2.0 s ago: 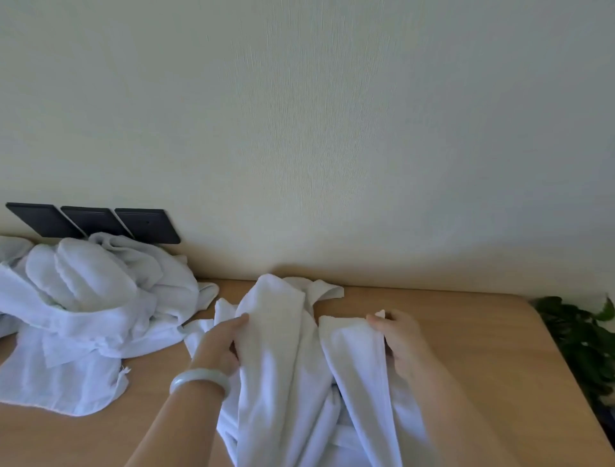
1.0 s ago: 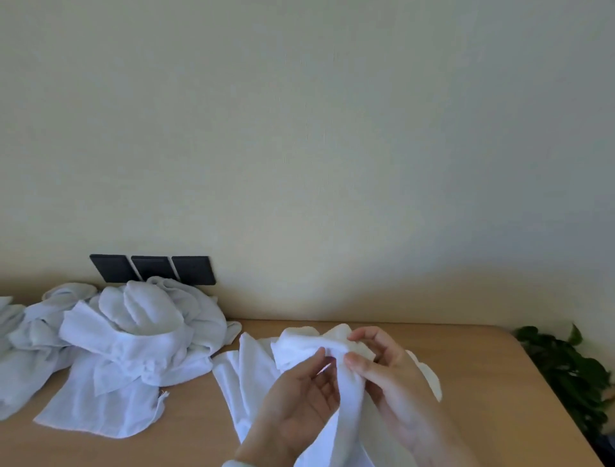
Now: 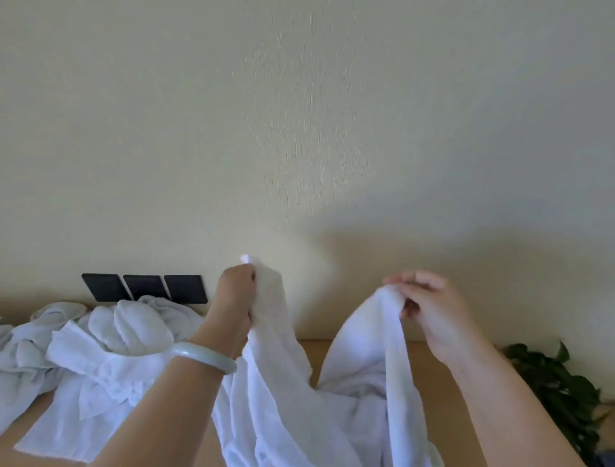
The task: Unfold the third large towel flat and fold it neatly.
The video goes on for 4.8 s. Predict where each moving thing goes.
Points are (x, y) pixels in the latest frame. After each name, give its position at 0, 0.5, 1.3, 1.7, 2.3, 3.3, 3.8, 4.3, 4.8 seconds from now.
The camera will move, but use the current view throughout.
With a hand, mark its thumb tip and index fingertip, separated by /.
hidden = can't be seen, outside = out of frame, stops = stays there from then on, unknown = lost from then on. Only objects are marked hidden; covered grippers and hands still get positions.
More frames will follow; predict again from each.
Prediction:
large white towel: (327, 404) (327, 401) (328, 405) (328, 403) (321, 366) (309, 378) (323, 363) (342, 360) (353, 359)
left hand: (254, 277)/(262, 279) (333, 314)/(343, 323) (327, 327)/(335, 335) (325, 329)/(340, 315) (304, 373)/(322, 344) (419, 374)/(378, 382) (352, 375)/(354, 391) (389, 385)/(395, 383) (342, 380)/(344, 399)
right hand: (399, 289)/(387, 286) (342, 322)/(341, 303) (332, 332)/(331, 301) (331, 327)/(329, 305) (344, 239)/(342, 241) (352, 224)/(349, 229) (383, 218)/(382, 220) (431, 203)/(430, 203) (469, 207)/(466, 207)

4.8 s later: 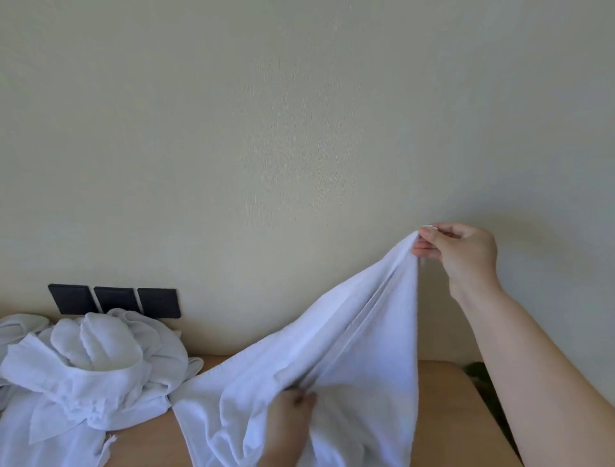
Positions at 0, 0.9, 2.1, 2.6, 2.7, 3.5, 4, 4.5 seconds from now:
large white towel: (322, 371) (356, 117) (351, 58) (289, 396) (292, 436) outside outside outside
left hand: (312, 393)/(312, 411) (226, 18)/(226, 16) outside (204, 421)/(222, 406) outside outside outside outside
right hand: (426, 232)/(423, 232) (552, 45)/(558, 39) outside (440, 387)/(441, 390) (436, 460)/(442, 461) outside outside outside

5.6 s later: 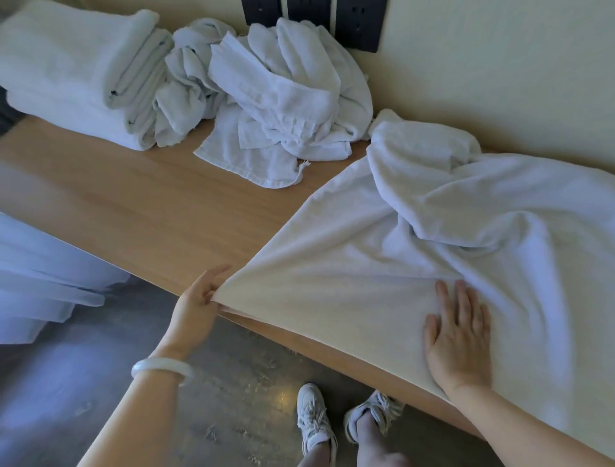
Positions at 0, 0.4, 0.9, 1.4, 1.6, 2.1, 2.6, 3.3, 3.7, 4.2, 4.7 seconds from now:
large white towel: (447, 265) (448, 266) (455, 272) (459, 275) (458, 274) (456, 274) (456, 276) (455, 276) (457, 281) (463, 305) (458, 294)
left hand: (215, 306)/(234, 272) (202, 313)/(223, 274) (308, 355)/(323, 334) (313, 342)/(318, 337) (309, 351)/(318, 337) (322, 356)/(325, 337) (312, 345)/(318, 343) (287, 350)/(310, 344) (353, 322)/(362, 290) (352, 295)/(356, 281) (283, 229)/(282, 234)
right hand: (436, 318)/(446, 286) (434, 316)/(445, 286) (433, 316)/(442, 289) (391, 377)/(399, 376) (394, 372)/(398, 375) (392, 356)/(393, 362) (389, 353)/(395, 364) (391, 368)/(396, 377) (451, 308)/(465, 288) (484, 351)/(478, 329) (452, 328)/(452, 296)

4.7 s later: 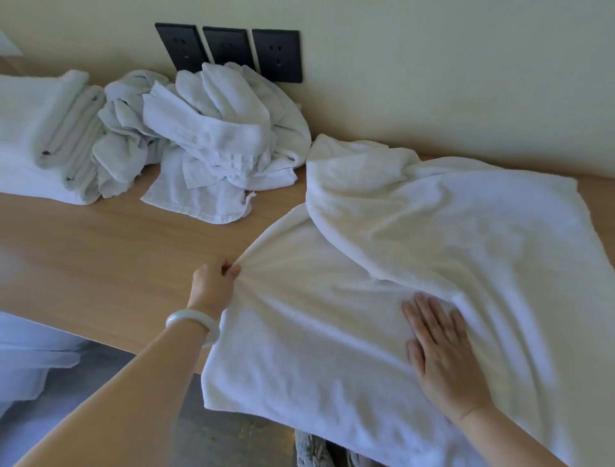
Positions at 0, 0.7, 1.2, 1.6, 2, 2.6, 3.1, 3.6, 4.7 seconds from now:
large white towel: (413, 303) (417, 314) (476, 319) (514, 317) (511, 303) (484, 246) (448, 227) (451, 211) (458, 195)
left hand: (234, 264)/(234, 269) (368, 300)/(358, 275) (442, 308)/(425, 292) (458, 315)/(435, 295) (423, 323)/(416, 300) (353, 216)/(361, 213) (338, 176)/(330, 181) (373, 142)/(371, 148) (315, 70)/(326, 76)
right hand: (414, 339)/(411, 305) (527, 322)/(510, 291) (596, 338)/(606, 310) (602, 344)/(590, 310) (547, 316)/(529, 290) (450, 251)/(472, 215) (440, 217)/(458, 201) (453, 174)/(443, 163) (514, 164)/(513, 149)

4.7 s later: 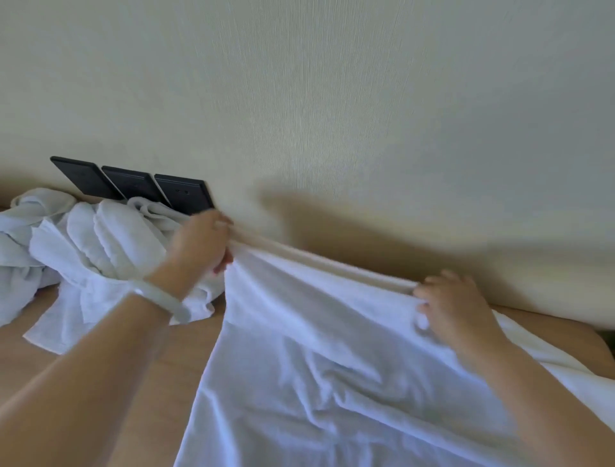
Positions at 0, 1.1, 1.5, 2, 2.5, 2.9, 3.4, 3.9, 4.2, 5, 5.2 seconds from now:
large white towel: (365, 380) (371, 382) (364, 410) (380, 440) (369, 444) (363, 419) (407, 382) (413, 375) (413, 366) (390, 401) (396, 403)
left hand: (216, 226)/(230, 229) (252, 371)/(246, 339) (269, 437)/(269, 394) (301, 435)/(300, 395) (319, 460)/(308, 413) (358, 380)/(357, 349) (422, 319)/(415, 312) (394, 311)/(402, 301) (391, 317)/(392, 309) (411, 449)/(405, 394) (425, 417)/(408, 396)
right hand: (430, 323)/(425, 314) (349, 391)/(356, 360) (351, 385)/(357, 359) (381, 431)/(392, 424) outside/(410, 460) (551, 382)/(555, 366) (564, 350)/(595, 355) (524, 375)/(526, 343) (545, 377)/(550, 373) (498, 444)/(513, 415) (544, 446)/(541, 426)

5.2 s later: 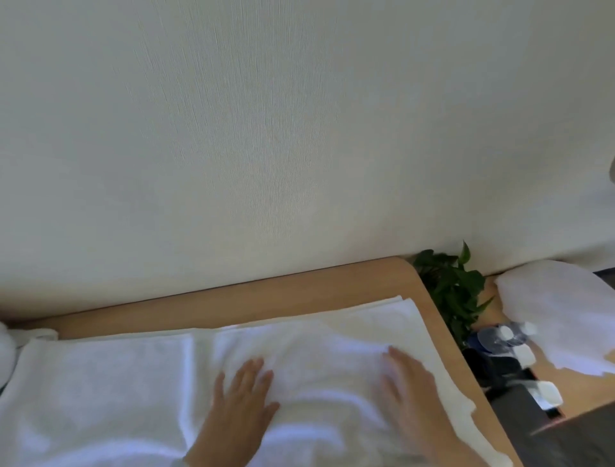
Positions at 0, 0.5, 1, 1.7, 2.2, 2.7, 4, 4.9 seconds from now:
large white towel: (255, 400) (270, 378) (271, 380) (265, 381) (268, 363) (270, 361) (221, 370) (230, 379)
left hand: (278, 400)/(267, 386) (258, 359)/(261, 332) (275, 330)/(278, 321) (243, 327)/(239, 320) (248, 297)/(229, 304) (231, 303)/(223, 299) (109, 343)/(103, 324) (110, 362)/(85, 343)
right hand: (377, 371)/(378, 353) (402, 311)/(408, 309) (403, 301)/(403, 308) (391, 294)/(393, 295) (400, 277)/(405, 277) (390, 261)/(396, 271) (256, 336)/(267, 314) (261, 346)/(266, 316)

